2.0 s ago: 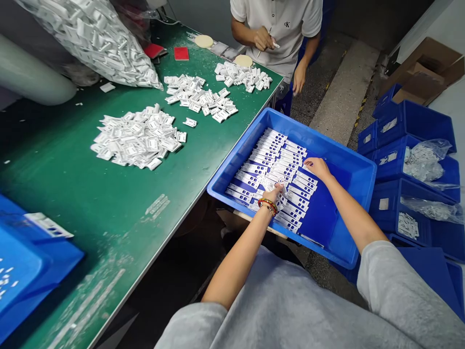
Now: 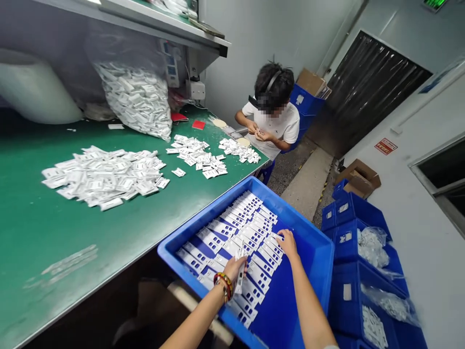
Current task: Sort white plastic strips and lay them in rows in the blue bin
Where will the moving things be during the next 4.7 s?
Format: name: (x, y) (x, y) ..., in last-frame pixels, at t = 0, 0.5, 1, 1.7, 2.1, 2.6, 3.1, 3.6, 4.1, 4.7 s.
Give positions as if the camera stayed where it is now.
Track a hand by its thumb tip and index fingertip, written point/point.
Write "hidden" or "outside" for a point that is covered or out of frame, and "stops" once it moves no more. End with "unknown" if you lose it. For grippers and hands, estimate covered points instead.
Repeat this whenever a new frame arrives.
white plastic strip: hidden hidden (256, 265) (268, 266) (279, 257) (285, 236) (285, 238) (285, 238) hidden hidden
white plastic strip: hidden hidden hidden hidden hidden (252, 259) (264, 261) (290, 229) (287, 232) (284, 233)
white plastic strip: (240, 271) (247, 268) (241, 279) (246, 278) (246, 275) (249, 267) (250, 268) (249, 279) stops
left hand: (253, 254)/(246, 260) (253, 254)/(247, 259) (255, 254)/(247, 262) (260, 258)/(252, 265) (261, 260)/(255, 263) (258, 256)/(256, 260) (261, 262)/(259, 263) (256, 258)/(256, 261) stops
right hand: (279, 237)/(277, 235) (282, 240)/(282, 238) (258, 264)/(256, 263) (273, 264)/(272, 262) (286, 257)/(284, 257) (293, 238)/(292, 238) (267, 251)/(267, 246) (297, 236)/(293, 235) (296, 239)/(290, 239) (293, 237)/(288, 237)

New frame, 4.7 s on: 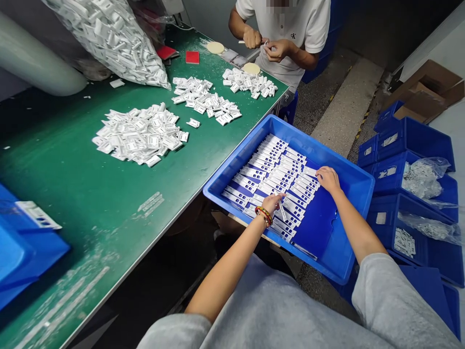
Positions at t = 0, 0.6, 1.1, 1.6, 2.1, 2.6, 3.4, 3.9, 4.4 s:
white plastic strip: (282, 209) (276, 213) (270, 216) (36, 296) (151, 222) (117, 228) (121, 231) stops
right hand: (320, 175)/(315, 176) (300, 181)/(313, 169) (302, 183)/(317, 168) (41, 322)/(87, 300) (147, 232)/(160, 221) (107, 231)/(127, 206) outside outside outside

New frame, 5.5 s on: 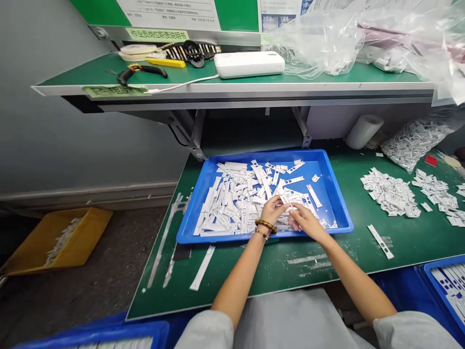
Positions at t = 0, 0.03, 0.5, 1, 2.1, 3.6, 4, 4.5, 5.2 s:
white plastic strip: (381, 241) (381, 241) (381, 241) (381, 241) (386, 231) (338, 231) (336, 232) (332, 231) (369, 229)
white plastic strip: (290, 207) (288, 207) (282, 203) (314, 237) (379, 230) (332, 231) (331, 231) (328, 231) (365, 231)
white plastic strip: hidden hidden hidden hidden (301, 183) (327, 223) (324, 220) (324, 233) (360, 228)
left hand: (290, 205)/(285, 201) (289, 204)/(284, 200) (278, 202)/(280, 194) (302, 212)/(312, 211) (312, 188)/(306, 188) (333, 220)/(332, 214) (329, 221)/(329, 209) (321, 225)/(330, 216) (295, 170)/(297, 169)
right hand: (292, 210)/(287, 211) (288, 210)/(282, 213) (286, 217)/(281, 213) (315, 239)/(311, 241) (372, 230)/(369, 231) (323, 234)/(323, 235) (323, 236)/(320, 230) (320, 238)/(317, 239) (362, 231)/(368, 227)

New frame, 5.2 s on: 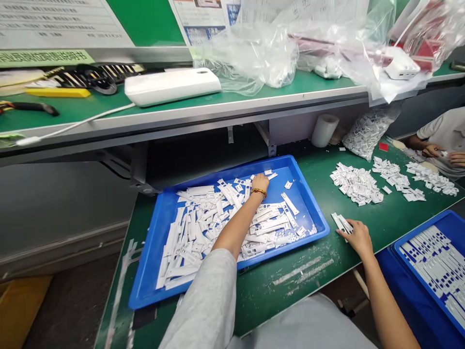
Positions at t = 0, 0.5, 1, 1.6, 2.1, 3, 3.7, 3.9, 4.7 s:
white plastic strip: (270, 177) (282, 204) (288, 234) (291, 221) (287, 202) (274, 213) (288, 221) (336, 211) hidden
white plastic strip: (290, 204) (290, 204) (290, 204) (290, 204) (293, 200) (281, 207) (295, 215) (342, 215) hidden
left hand: (267, 181)/(270, 180) (282, 219)/(283, 220) (284, 236)/(290, 225) (269, 217)/(271, 212) (263, 219)/(262, 215) (269, 197)/(273, 190) (272, 203)/(283, 194) (274, 203)/(279, 199) (284, 208)/(281, 200)
right hand: (341, 227)/(346, 221) (295, 218)/(291, 209) (290, 241)/(284, 242) (292, 228)/(289, 233) (292, 207)/(293, 209) (276, 210)/(275, 217) (295, 217)/(291, 223) (335, 220)/(332, 222) (281, 224)/(274, 229)

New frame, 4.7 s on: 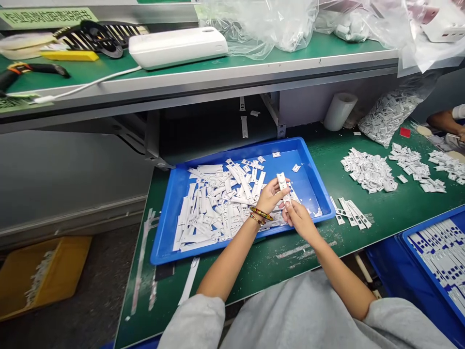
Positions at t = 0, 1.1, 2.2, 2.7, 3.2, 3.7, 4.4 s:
white plastic strip: (283, 188) (322, 201) (288, 187) (325, 187) (316, 190) (287, 208) (296, 200)
white plastic strip: hidden hidden hidden hidden hidden (263, 194) (277, 205)
left hand: (290, 187)/(287, 180) (278, 194)/(284, 191) (269, 182)/(275, 188) (271, 198)/(268, 192) (279, 196)/(278, 197) (272, 188)/(271, 193) (272, 208)/(274, 205)
right hand: (286, 203)/(278, 207) (320, 211)/(317, 201) (283, 194)/(285, 192) (316, 193)/(319, 191) (307, 199)/(308, 196) (292, 223)/(291, 215) (297, 204)/(297, 204)

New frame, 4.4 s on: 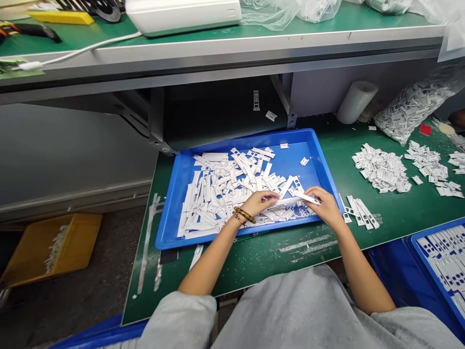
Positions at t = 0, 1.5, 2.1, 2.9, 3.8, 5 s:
white plastic strip: (308, 198) (288, 190) (296, 193) hidden (356, 206) (356, 206)
white plastic strip: (286, 201) (277, 214) (286, 220) hidden (349, 210) (349, 210)
white plastic strip: hidden hidden hidden hidden (254, 185) (296, 197)
left hand: (279, 202)/(280, 199) (280, 202)/(284, 214) (288, 214)/(299, 225) (259, 183)/(265, 179) (248, 182)/(257, 174) (239, 162)/(243, 159)
right hand: (305, 200)/(305, 200) (282, 197)/(279, 185) (287, 205)/(283, 193) unknown

